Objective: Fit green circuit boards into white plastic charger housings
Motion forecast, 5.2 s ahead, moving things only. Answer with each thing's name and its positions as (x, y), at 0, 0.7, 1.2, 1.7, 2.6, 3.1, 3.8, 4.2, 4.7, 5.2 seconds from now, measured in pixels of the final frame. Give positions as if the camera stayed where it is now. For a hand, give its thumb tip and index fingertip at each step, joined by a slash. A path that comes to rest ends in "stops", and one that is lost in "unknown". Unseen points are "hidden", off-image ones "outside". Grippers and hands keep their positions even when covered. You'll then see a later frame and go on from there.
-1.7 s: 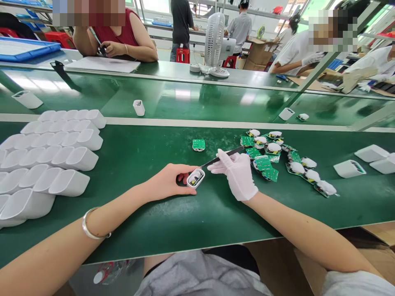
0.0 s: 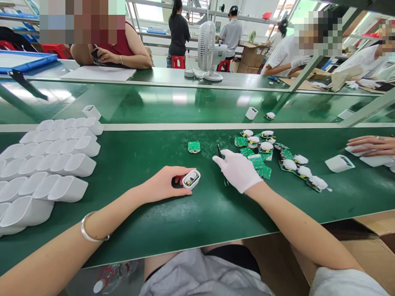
white plastic charger housing: (191, 178) (204, 164) (197, 164) (189, 142) (176, 107) stops
green circuit board with white top: (194, 147) (194, 147) (194, 147) (194, 147) (205, 154) (201, 164) (186, 193) (181, 194) (178, 178) (181, 174)
white plastic charger housing: (81, 165) (81, 165) (75, 165) (108, 159) (158, 149) (171, 169) (175, 193) (175, 193) (171, 178) (174, 174)
green circuit board with white top: (270, 116) (270, 116) (270, 116) (270, 116) (270, 116) (270, 116) (270, 116) (270, 116) (186, 118) (232, 144)
left hand: (191, 191)/(196, 172) (173, 162)/(175, 152) (115, 152)/(108, 143) (126, 141)/(131, 137) (168, 158)/(163, 143) (171, 178)/(181, 167) (173, 201)/(183, 196) (177, 202)/(189, 194) (183, 192)/(189, 156) (184, 190)/(189, 170)
right hand: (213, 157)/(216, 157) (210, 153)/(205, 156) (203, 160)/(196, 157) unknown

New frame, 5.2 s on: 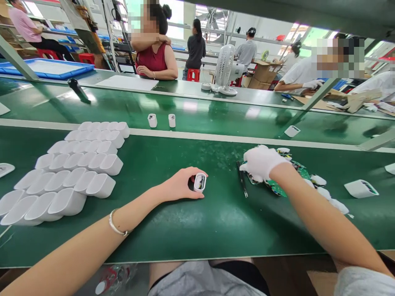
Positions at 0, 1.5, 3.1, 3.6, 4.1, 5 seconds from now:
black tweezers: (241, 179) (230, 176) (231, 188) stops
green circuit board with white top: (200, 183) (204, 192) hidden hidden hidden hidden
white plastic charger housing: (199, 183) (205, 190) (231, 170) (254, 126) (246, 128) (246, 128)
green circuit board with white top: (248, 158) (252, 170) (252, 170) (252, 170) (252, 170) (219, 184)
white plastic charger housing: (111, 164) (111, 164) (142, 155) (190, 166) (191, 165) (202, 185)
left hand: (203, 198)/(207, 180) (202, 196)/(212, 188) (147, 150)/(148, 145) (189, 172)/(189, 171) (196, 174)/(194, 153) (210, 194)/(209, 183)
right hand: (243, 168)/(246, 167) (215, 177)/(219, 182) (233, 162)/(224, 163) (248, 125)/(250, 127) (249, 170)/(245, 165) (221, 196)/(216, 175)

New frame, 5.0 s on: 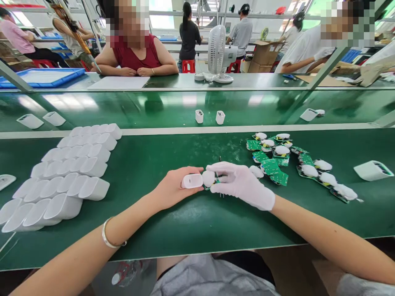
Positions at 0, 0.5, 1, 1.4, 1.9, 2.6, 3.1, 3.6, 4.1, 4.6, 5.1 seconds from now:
black tweezers: (221, 164) (221, 164) (221, 164) (221, 164) (221, 176) (224, 163) (222, 162) (227, 159) (236, 165) stops
green circuit board with white top: (209, 178) (217, 174) (207, 181) (206, 186) (203, 186) (201, 185) (202, 185) (202, 185) (199, 183) hidden hidden
white plastic charger housing: (193, 181) (197, 177) (197, 178) (200, 183) (203, 185) (201, 184) (202, 183) (201, 184) (200, 184) (225, 165) (224, 166)
left hand: (202, 189)/(201, 178) (199, 185)/(203, 165) (199, 183)/(202, 171) (205, 192)/(205, 176) (205, 199)/(207, 177) (202, 198)/(208, 179) (203, 198)/(209, 182) (203, 199)/(209, 183) (200, 194)/(204, 166) (174, 159)/(171, 147) (149, 157)/(143, 149)
right hand: (210, 190)/(206, 169) (216, 187)/(218, 167) (214, 185)/(206, 182) (211, 187)/(204, 161) (213, 175)/(217, 167) (217, 160)/(219, 163) (214, 161)/(216, 165) (222, 154)/(223, 161) (206, 187)/(196, 182) (226, 156)/(227, 158) (229, 156)/(223, 155)

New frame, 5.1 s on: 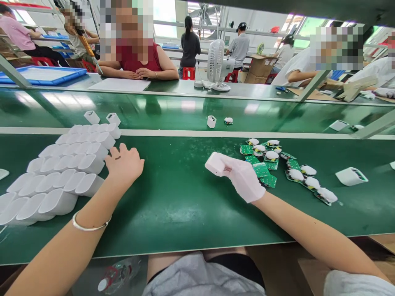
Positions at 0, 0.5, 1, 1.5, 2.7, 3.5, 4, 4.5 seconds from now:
black tweezers: (228, 165) (228, 165) (224, 166) (227, 172) (222, 173) (226, 168) (210, 145) (145, 117)
white plastic charger housing: (216, 164) (196, 186) (195, 174) (193, 173) (195, 174) (196, 173) (186, 166) (166, 159)
green circuit board with white top: (228, 121) (228, 121) (228, 121) (228, 121) (228, 121) (228, 121) (228, 121) (143, 117)
left hand: (147, 157)/(141, 149) (203, 194)/(204, 176) (196, 177)/(200, 168) (195, 179)/(198, 166) (199, 183)/(196, 165) (199, 183)/(196, 164) (189, 171)/(184, 160) (169, 161)/(164, 153)
right hand: (222, 157)/(217, 157) (203, 174)/(207, 178) (219, 167)/(226, 169) (222, 180)/(223, 180) (218, 182)/(220, 183) (217, 176)/(224, 177) (222, 137)/(222, 142) (141, 122)/(145, 114)

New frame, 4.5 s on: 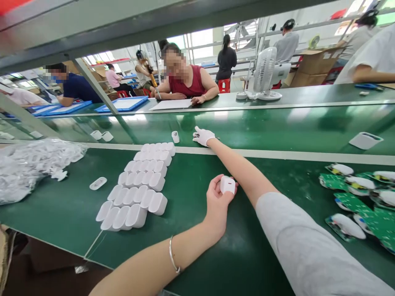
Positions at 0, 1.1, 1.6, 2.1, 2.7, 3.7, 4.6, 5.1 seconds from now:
black tweezers: (199, 136) (316, 210) (322, 213) (320, 225) (329, 229) (333, 236) (331, 229) (336, 234)
white plastic charger housing: (228, 186) (269, 230) (256, 212) (253, 215) (256, 215) stops
green circuit board with white top: (196, 135) (264, 184) stops
left hand: (235, 190)/(224, 177) (285, 252)/(287, 228) (274, 222)/(262, 206) (273, 229)/(250, 203) (275, 230)/(252, 205) (277, 234)/(253, 207) stops
right hand: (193, 139)/(196, 131) (301, 209)/(295, 204) (316, 209)/(313, 207) (295, 219)/(300, 215) (294, 222)/(299, 217) (291, 222)/(300, 229) (300, 223)/(298, 218) (297, 224)/(303, 223)

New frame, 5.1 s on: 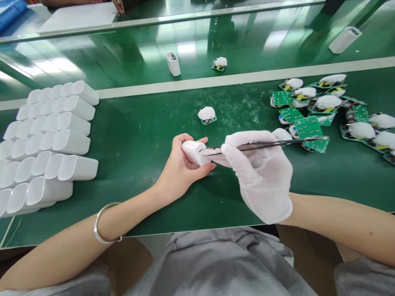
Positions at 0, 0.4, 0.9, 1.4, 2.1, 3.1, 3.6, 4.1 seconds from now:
black tweezers: (259, 146) (259, 140) (259, 137) (244, 136) (255, 138) (256, 142) stops
right hand: (223, 147)/(231, 145) (224, 143)/(232, 140) (228, 143)/(236, 138) (231, 133)/(237, 132) (224, 140)/(226, 136) (225, 140)/(223, 132) (229, 137)/(221, 127) (227, 139)/(223, 129)

